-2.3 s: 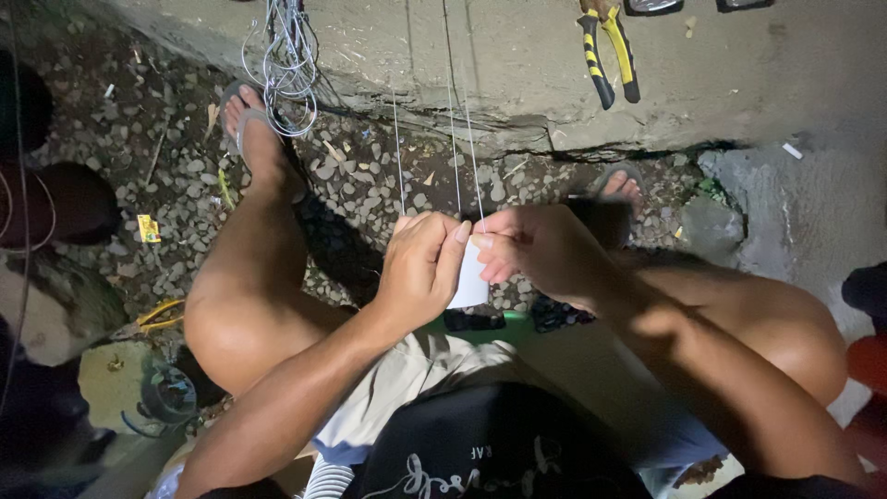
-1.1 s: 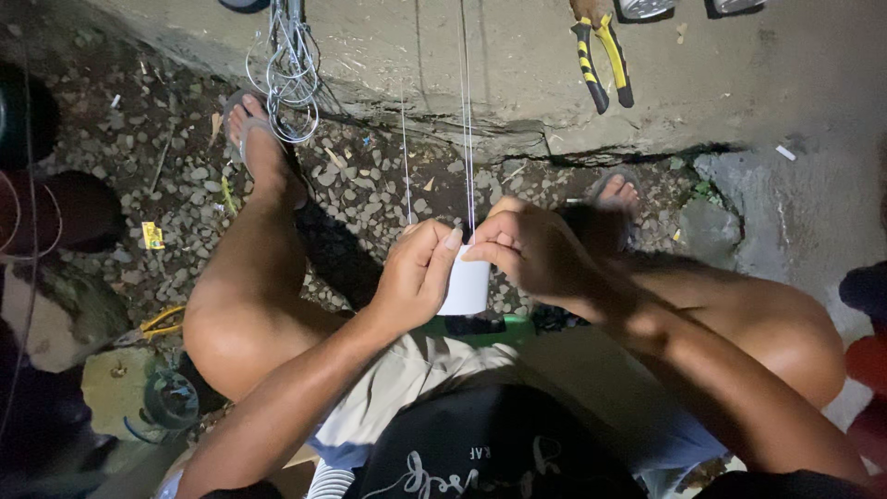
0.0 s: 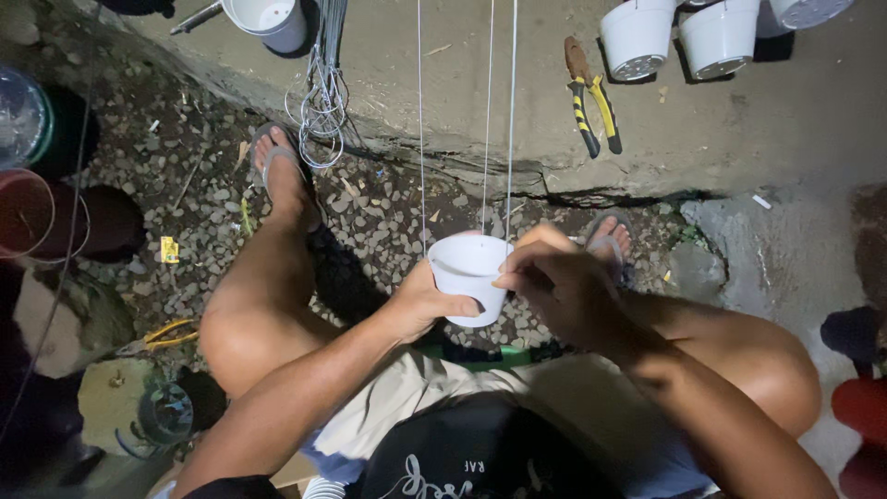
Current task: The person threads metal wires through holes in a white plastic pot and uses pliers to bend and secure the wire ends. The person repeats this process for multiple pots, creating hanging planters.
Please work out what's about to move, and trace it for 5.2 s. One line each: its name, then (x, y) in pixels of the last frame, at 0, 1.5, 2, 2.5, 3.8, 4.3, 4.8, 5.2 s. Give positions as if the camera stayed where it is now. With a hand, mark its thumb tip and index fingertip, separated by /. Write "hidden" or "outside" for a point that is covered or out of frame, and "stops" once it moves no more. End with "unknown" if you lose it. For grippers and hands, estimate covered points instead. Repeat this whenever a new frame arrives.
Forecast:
white plastic pot with hanging wires: (468, 279) (482, 277) (492, 290) (510, 274) (467, 229) (464, 241) (462, 242) (463, 249)
rusty pliers with yellow and black handles: (589, 96) (589, 96) (589, 96) (589, 96) (583, 89) (581, 96) (683, 47) (652, 157)
left hand: (474, 310)/(480, 242) (485, 344)/(484, 222) (476, 356)/(496, 242) (525, 343)/(499, 228) (485, 294)/(476, 206) (471, 312)/(466, 198) (468, 313)/(466, 198) (475, 320)/(470, 206)
right hand: (509, 283)/(518, 272) (652, 164)/(637, 146) (498, 259)/(490, 225) (504, 235)/(493, 190) (578, 128)/(599, 111) (574, 116)/(604, 92) (683, 81)/(656, 113) (671, 214)/(639, 239)

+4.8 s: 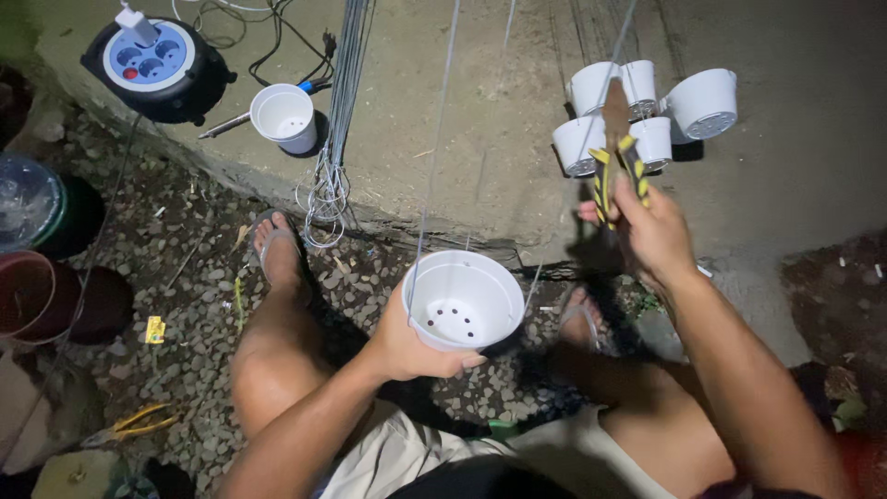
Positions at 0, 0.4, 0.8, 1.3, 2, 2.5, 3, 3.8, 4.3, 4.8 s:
white plastic pot with hanging wires: (463, 299) (464, 305) (453, 298) (451, 301) (457, 303) (456, 304) (458, 310) (462, 319) (469, 316) (473, 317)
rusty pliers with yellow and black handles: (618, 155) (605, 230) (570, 177) (555, 214) (533, 211) (532, 211) (553, 190) (561, 252) (541, 250) (531, 255)
left hand: (471, 360)/(465, 264) (476, 367)/(468, 271) (470, 356)/(453, 262) (469, 358)/(448, 263) (469, 365)/(455, 266) (469, 366)/(455, 268) (455, 367)/(456, 274) (460, 376)/(461, 281) (469, 371)/(464, 275) (471, 367)/(466, 274)
right hand: (622, 178)/(606, 201) (627, 274)/(605, 294) (574, 183)/(556, 209) (541, 203)/(545, 198) (515, 210)/(515, 203) (511, 213)/(534, 202) (557, 216)/(558, 188) (591, 241)/(600, 224) (568, 232)/(596, 194) (562, 241)/(589, 206)

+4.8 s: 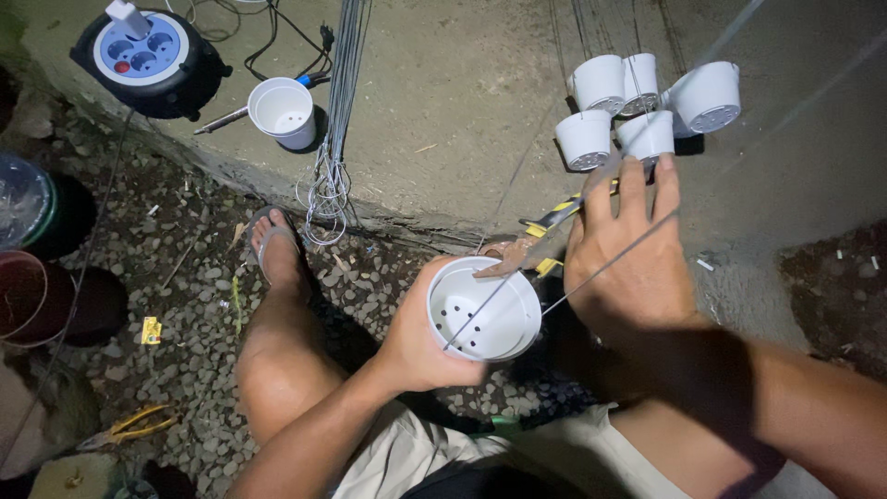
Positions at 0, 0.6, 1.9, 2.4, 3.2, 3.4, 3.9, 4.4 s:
rusty pliers with yellow and black handles: (542, 247) (539, 255) (543, 258) (543, 261) (554, 257) (554, 259) (557, 267) (560, 272)
left hand: (483, 359)/(476, 266) (482, 360)/(472, 269) (483, 361)/(472, 272) (481, 367)/(475, 276) (477, 378)/(478, 279) (475, 379)/(481, 284) stops
right hand: (575, 233)/(601, 197) (583, 272)/(585, 223) (567, 269)/(593, 245) (570, 275)/(595, 253) (589, 259)/(596, 234) (592, 263)/(599, 236) (601, 277)/(601, 255) (608, 291)/(611, 271)

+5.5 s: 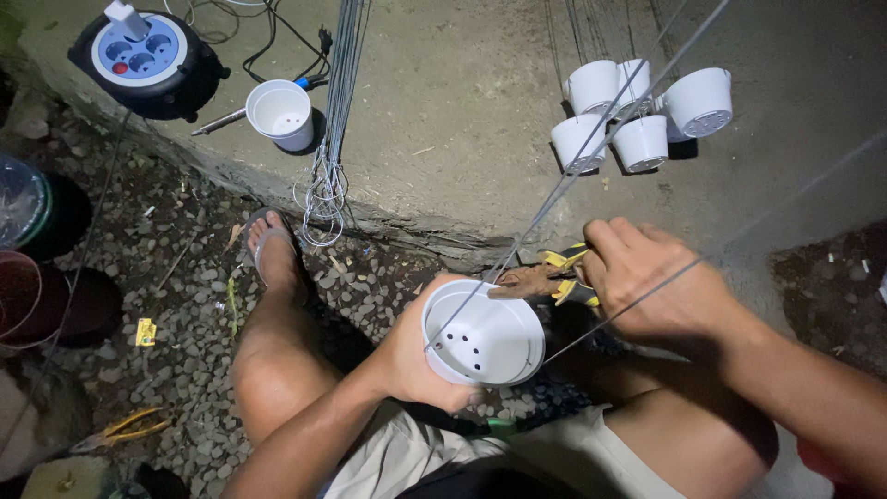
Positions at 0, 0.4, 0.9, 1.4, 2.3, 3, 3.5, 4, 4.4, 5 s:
left hand: (473, 394)/(483, 293) (473, 390)/(483, 291) (472, 386)/(482, 289) (475, 383)/(484, 288) (474, 376)/(479, 282) (475, 383)/(479, 289) (470, 387)/(479, 287) (473, 379)/(479, 282) (474, 377)/(477, 285) (479, 372)/(480, 282)
right hand: (598, 281)/(600, 266) (602, 292)/(603, 274) (595, 275)/(602, 262) (607, 279)/(610, 252) (608, 295)/(613, 274) (600, 283)/(607, 263) (609, 267)/(610, 246) (603, 277)/(613, 264) stops

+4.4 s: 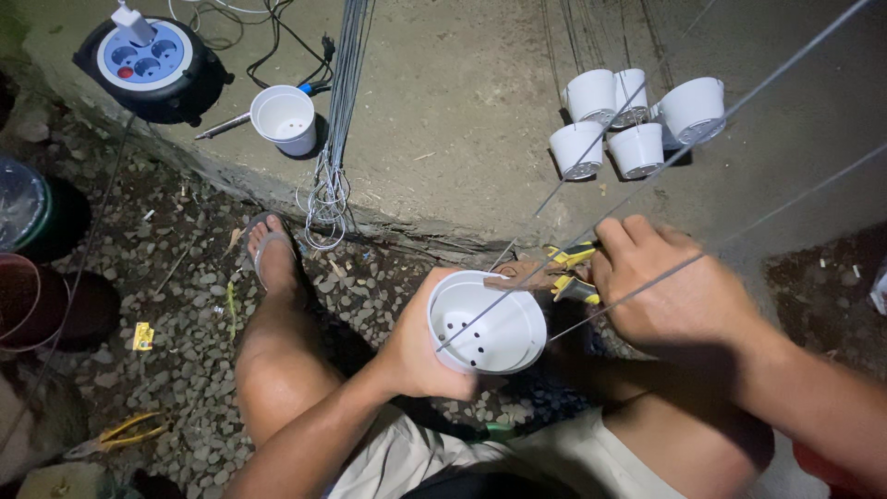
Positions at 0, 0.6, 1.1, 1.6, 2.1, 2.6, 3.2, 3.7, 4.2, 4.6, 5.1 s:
white plastic pot with hanging wires: (486, 322) (485, 317) (485, 325) (485, 322) (484, 321) (484, 323) (488, 323) (489, 323) (491, 323) (494, 322) (504, 307)
rusty pliers with yellow and black handles: (560, 272) (559, 269) (561, 267) (562, 275) (559, 277) (559, 280) (563, 269) (560, 273) (561, 277) (562, 279) (582, 239)
left hand: (477, 374)/(480, 283) (481, 369)/(482, 280) (476, 379)/(482, 286) (476, 376)/(484, 284) (475, 375)/(481, 285) (477, 377)/(480, 285) (480, 374)/(483, 283) (483, 378)/(472, 284) (483, 376)/(477, 286) (486, 375)/(479, 285) (496, 369)/(495, 262)
right hand: (607, 281)/(613, 265) (601, 279)/(609, 261) (601, 273)/(609, 257) (598, 281)/(611, 272) (601, 289)/(609, 275) (603, 301)/(598, 284) (618, 289)/(614, 264) (608, 287)/(610, 266) (610, 288)/(609, 270) (611, 291)/(608, 275) (568, 259)/(542, 265)

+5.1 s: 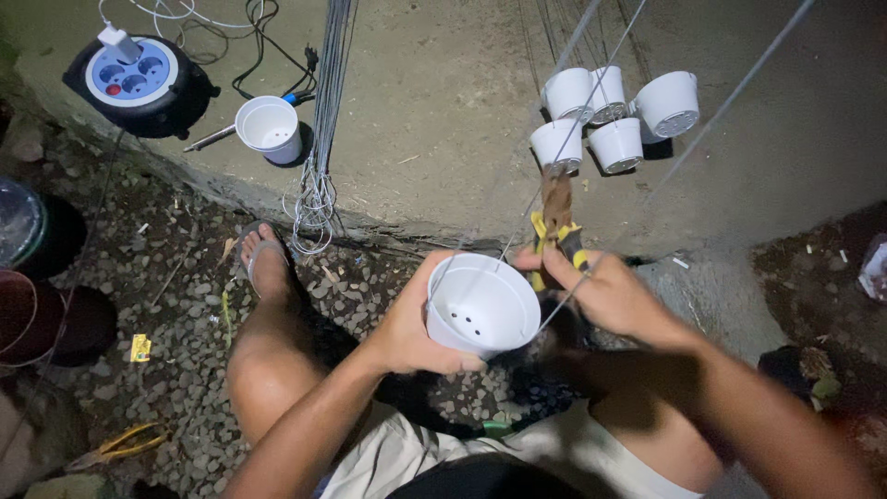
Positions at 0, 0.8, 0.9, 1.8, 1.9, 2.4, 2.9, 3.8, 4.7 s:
white plastic pot with hanging wires: (482, 305) (499, 252) (500, 252) (484, 245) (483, 245) (470, 276) (483, 301) (475, 308) (480, 310)
rusty pliers with yellow and black handles: (557, 237) (590, 218) (590, 219) (575, 231) (573, 232) (616, 267) (551, 258) (542, 261) (552, 246)
left hand: (476, 366)/(472, 261) (505, 305)/(452, 205) (523, 326)/(451, 207) (511, 284)/(437, 206) (507, 288)/(441, 205) (496, 338)/(470, 246) (492, 357)/(470, 259) (502, 369)/(465, 267) (484, 363)/(468, 269)
right hand: (545, 256)/(521, 264) (547, 233)/(529, 221) (546, 236)/(532, 221) (521, 255)/(535, 228) (521, 257)/(535, 229) (592, 288)/(605, 272) (577, 262)/(591, 238) (572, 277)/(579, 247) (591, 249)/(587, 230)

